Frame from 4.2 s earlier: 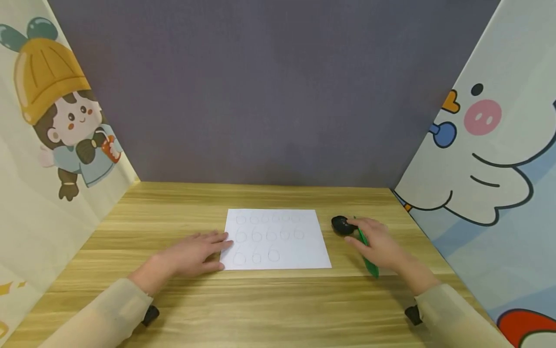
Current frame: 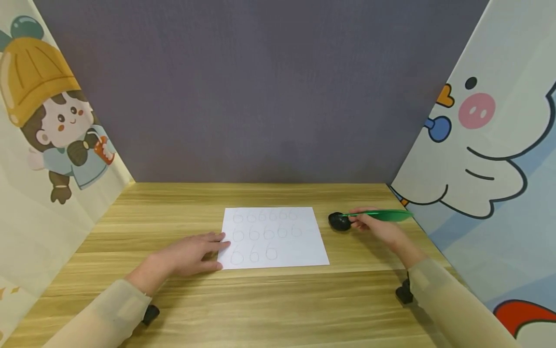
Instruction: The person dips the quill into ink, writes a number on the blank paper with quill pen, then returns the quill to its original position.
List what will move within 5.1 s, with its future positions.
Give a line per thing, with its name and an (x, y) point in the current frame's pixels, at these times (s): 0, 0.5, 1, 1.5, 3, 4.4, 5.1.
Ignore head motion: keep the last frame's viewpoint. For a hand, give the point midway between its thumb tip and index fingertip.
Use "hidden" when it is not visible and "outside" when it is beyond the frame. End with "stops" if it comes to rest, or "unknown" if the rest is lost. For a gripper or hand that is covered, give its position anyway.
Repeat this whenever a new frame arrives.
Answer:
green feather quill pen: (378, 215) (373, 215) (374, 218) (375, 218) (329, 229) (321, 230) (320, 231)
right hand: (357, 215) (354, 218) (354, 219) (352, 215) (308, 232) (302, 236) (300, 238)

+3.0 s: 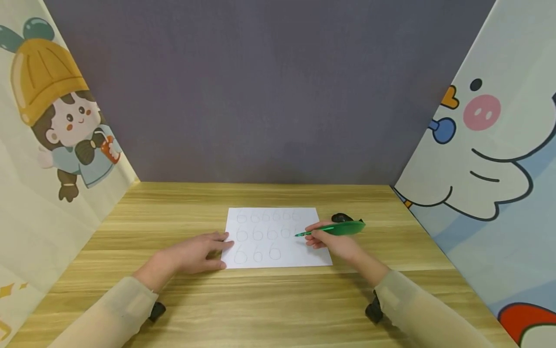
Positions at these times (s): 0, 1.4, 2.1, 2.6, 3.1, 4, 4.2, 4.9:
green feather quill pen: (333, 229) (325, 231) (323, 232) (322, 233) (321, 234) (322, 237) (324, 237) (327, 238)
right hand: (312, 233) (305, 236) (303, 238) (302, 241) (302, 243) (303, 247) (303, 249) (307, 250)

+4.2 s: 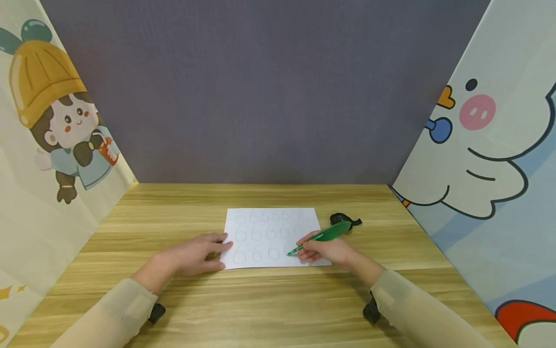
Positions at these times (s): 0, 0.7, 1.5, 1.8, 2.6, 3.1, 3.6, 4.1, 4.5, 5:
green feather quill pen: (322, 237) (326, 238) (330, 236) (331, 235) (328, 233) (323, 233) (321, 233) (320, 235) (329, 228) (350, 225)
right hand: (302, 249) (306, 250) (311, 248) (312, 245) (308, 242) (304, 241) (301, 243) (300, 243) (308, 235) (328, 226)

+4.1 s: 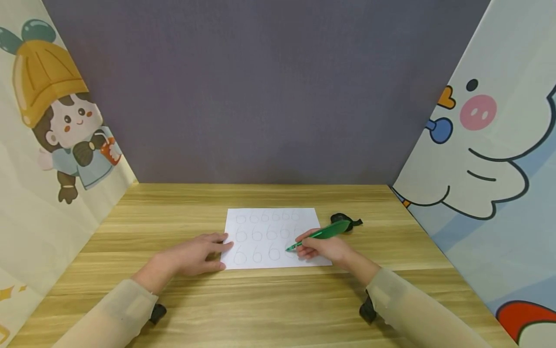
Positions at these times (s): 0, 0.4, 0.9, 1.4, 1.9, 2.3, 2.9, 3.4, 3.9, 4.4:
green feather quill pen: (321, 235) (330, 228) (350, 226) (356, 230) (356, 228) (365, 234) (370, 243) (367, 245) stops
right hand: (301, 244) (309, 235) (328, 227) (347, 218) (359, 214) (367, 217) (368, 228) stops

